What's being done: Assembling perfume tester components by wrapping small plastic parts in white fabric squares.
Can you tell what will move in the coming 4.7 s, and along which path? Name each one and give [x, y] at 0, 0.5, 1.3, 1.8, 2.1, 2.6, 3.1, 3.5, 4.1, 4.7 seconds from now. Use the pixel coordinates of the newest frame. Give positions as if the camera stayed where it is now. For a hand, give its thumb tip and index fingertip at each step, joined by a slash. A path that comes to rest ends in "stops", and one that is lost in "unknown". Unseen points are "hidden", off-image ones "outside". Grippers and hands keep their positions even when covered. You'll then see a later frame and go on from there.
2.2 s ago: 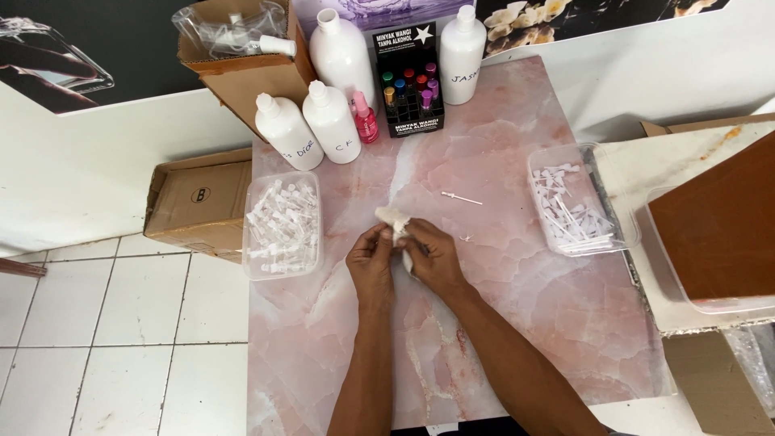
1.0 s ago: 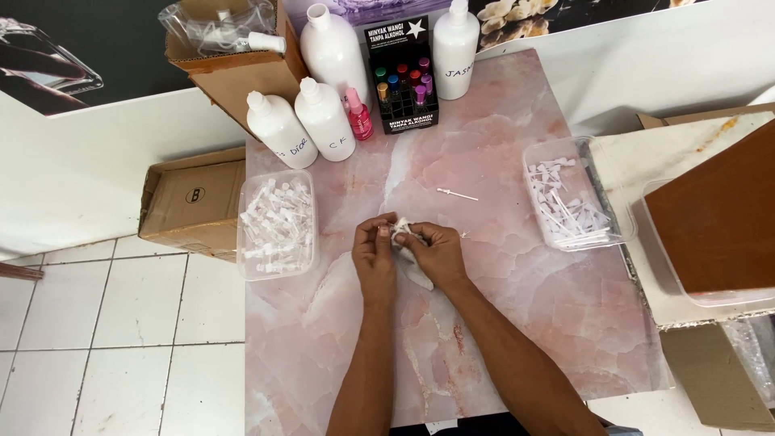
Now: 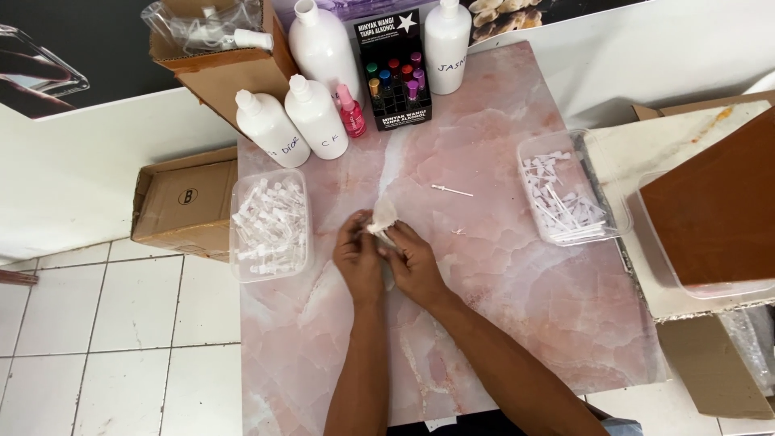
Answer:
off-white fabric square: [384, 223] [402, 270] stops
small clear tester vial: [372, 229] [393, 221] [387, 221] [394, 221] [397, 220] [388, 221] [391, 219] [390, 222] [398, 221] [390, 219]
thin white swab stick: [453, 190] [449, 190] [415, 220] [408, 221] [407, 220] [403, 222] [402, 221] [398, 222] [407, 222] [410, 222]
left hand: [371, 228]/[364, 213] [395, 224]/[393, 210] [384, 222]/[389, 209] [397, 225]/[397, 211] [407, 228]/[398, 211] [397, 224]/[391, 213] [396, 227]/[392, 210] [395, 224]/[389, 210] [400, 232]/[400, 210] [391, 227]/[394, 207]
right hand: [384, 246]/[372, 230] [457, 204]/[463, 189] [430, 218]/[432, 221] [414, 220]/[412, 222] [413, 218]/[407, 217] [413, 219]/[410, 215] [418, 222]/[402, 219] [419, 228]/[396, 220] [413, 222]/[405, 219] [424, 228]/[419, 219]

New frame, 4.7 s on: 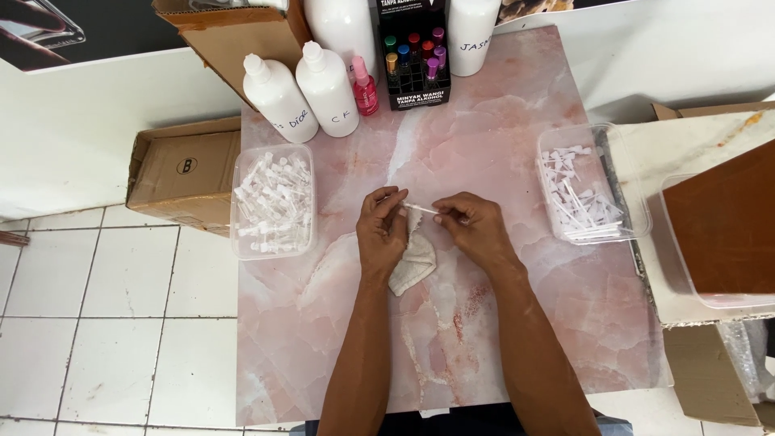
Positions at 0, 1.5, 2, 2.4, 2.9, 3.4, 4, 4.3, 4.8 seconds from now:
left hand: [401, 213]/[406, 193] [405, 208]/[398, 193] [393, 202]/[397, 194] [400, 202]/[401, 195] [406, 211]/[403, 197] [362, 194]/[391, 190] [405, 208]/[406, 199] [362, 192]/[385, 186] [398, 207]/[402, 198]
right hand: [436, 217]/[431, 207] [450, 195]/[440, 205] [429, 209]/[424, 206] [434, 204]/[425, 207] [442, 201]/[428, 214] [433, 201]/[422, 211] [436, 199]/[427, 211] [433, 202]/[423, 213] [427, 200]/[421, 204]

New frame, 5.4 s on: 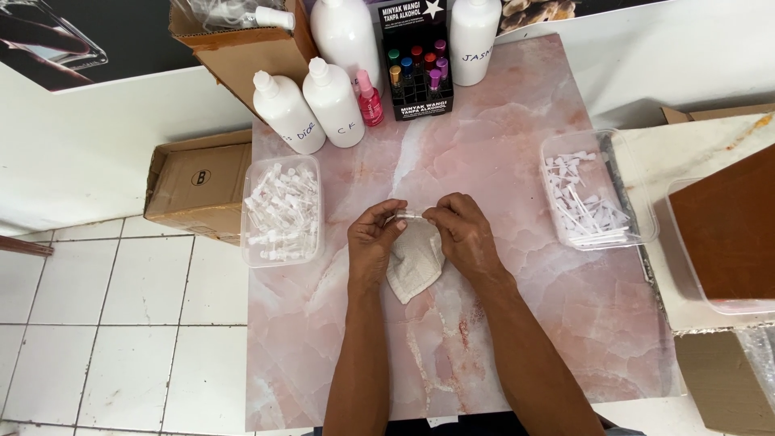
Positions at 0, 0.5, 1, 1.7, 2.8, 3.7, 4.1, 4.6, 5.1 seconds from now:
left hand: [408, 222]/[398, 202] [402, 218]/[395, 201] [392, 207]/[401, 209] [394, 209]/[392, 194] [409, 219]/[408, 206] [359, 203]/[408, 208] [397, 210]/[405, 207] [411, 222]/[406, 208] [412, 222]/[407, 210]

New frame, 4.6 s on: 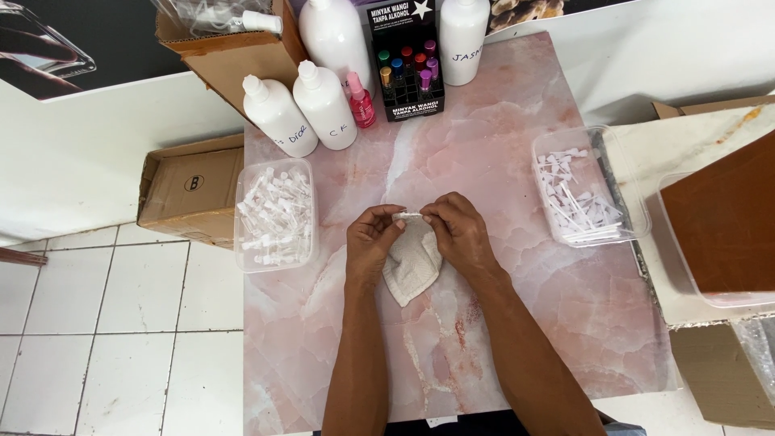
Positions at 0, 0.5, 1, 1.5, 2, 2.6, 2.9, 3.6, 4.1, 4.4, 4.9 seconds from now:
off-white fabric square: [412, 263] [412, 263] [412, 263] [412, 263] [412, 263] [412, 263] [412, 263] [412, 212] [407, 214] [409, 210] [415, 229]
small clear tester vial: [402, 216] [404, 217] [402, 211] [401, 215] [400, 217] [398, 212] [385, 205] [395, 209] [398, 212] [399, 215] [402, 218]
thin white swab stick: [415, 214] [419, 216] [419, 210] [413, 215] [418, 214] [466, 191] [490, 184] stops
left hand: [405, 222]/[399, 209] [406, 222]/[400, 211] [395, 214]/[395, 208] [398, 216]/[398, 206] [395, 214]/[392, 204] [388, 210]/[389, 203] [390, 210]/[380, 199] [401, 216]/[389, 205] [414, 233]/[412, 212] [406, 224]/[402, 195] [415, 226]/[399, 208]
right hand: [427, 212]/[419, 212] [434, 212]/[423, 222] [430, 204]/[425, 210] [422, 216]/[416, 216] [433, 213]/[427, 212] [478, 194]/[477, 191] [441, 211]/[445, 204] [434, 202]/[427, 208] [418, 213]/[414, 209] [419, 212]/[407, 201] [406, 222]/[404, 220]

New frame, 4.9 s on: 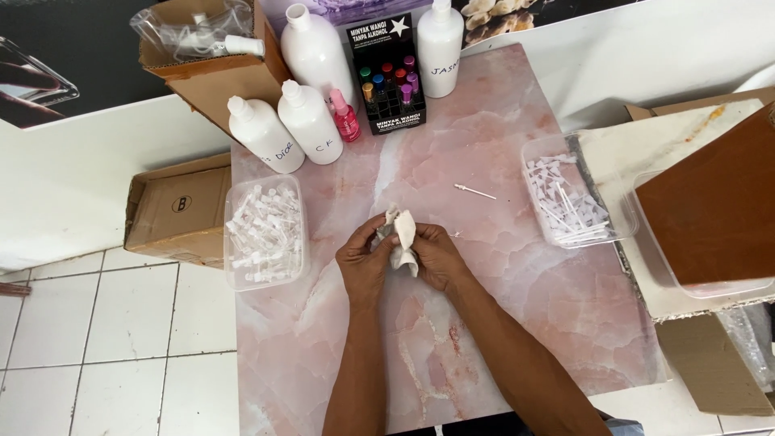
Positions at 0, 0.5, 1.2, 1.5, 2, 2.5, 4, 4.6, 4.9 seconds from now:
off-white fabric square: [403, 239] [387, 237] [398, 240] [406, 239] [395, 245] stops
small clear tester vial: [390, 229] [370, 222] [369, 223] [390, 227] [397, 228] [398, 228] hidden hidden hidden
white plastic applicator cap: hidden hidden hidden hidden hidden hidden hidden [557, 180] [479, 196]
left hand: [403, 236]/[386, 219] [384, 225]/[367, 211] [383, 222]/[370, 212] [403, 229]/[394, 218] [407, 239]/[397, 219] [410, 243]/[398, 218] [543, 199]/[548, 192] [541, 190]/[555, 176] [470, 192]/[474, 180]
right hand: [394, 232]/[393, 231] [391, 223]/[383, 235] [413, 217]/[423, 196] [420, 211]/[417, 202] [410, 218]/[401, 213] [408, 224]/[401, 220] [554, 194]/[546, 192] [561, 189]/[559, 175] [479, 185]/[471, 179]

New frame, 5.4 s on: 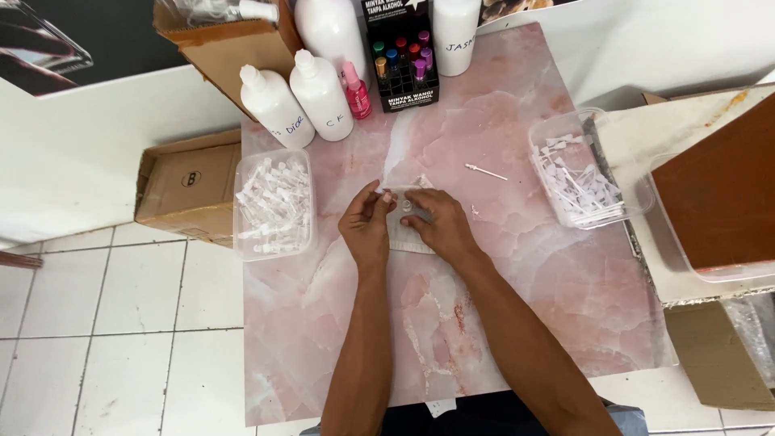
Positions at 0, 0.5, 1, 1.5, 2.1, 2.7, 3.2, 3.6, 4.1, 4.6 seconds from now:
white plastic applicator cap: [380, 191] [386, 191] [385, 196] [390, 197] [392, 200] [394, 208] [400, 213] [403, 216] stops
left hand: [388, 195]/[376, 180] [393, 195]/[383, 182] [391, 199]/[383, 186] [393, 201]/[386, 188] [393, 203]/[389, 192] [392, 208]/[396, 200] [395, 214]/[400, 205] [398, 216]/[403, 208] stops
right hand: [408, 219]/[404, 194] [401, 212]/[394, 195] [410, 208]/[402, 190] [407, 206]/[403, 191] [409, 203]/[410, 190] [414, 206]/[411, 186] [416, 211]/[414, 192] [417, 215]/[416, 198] stops

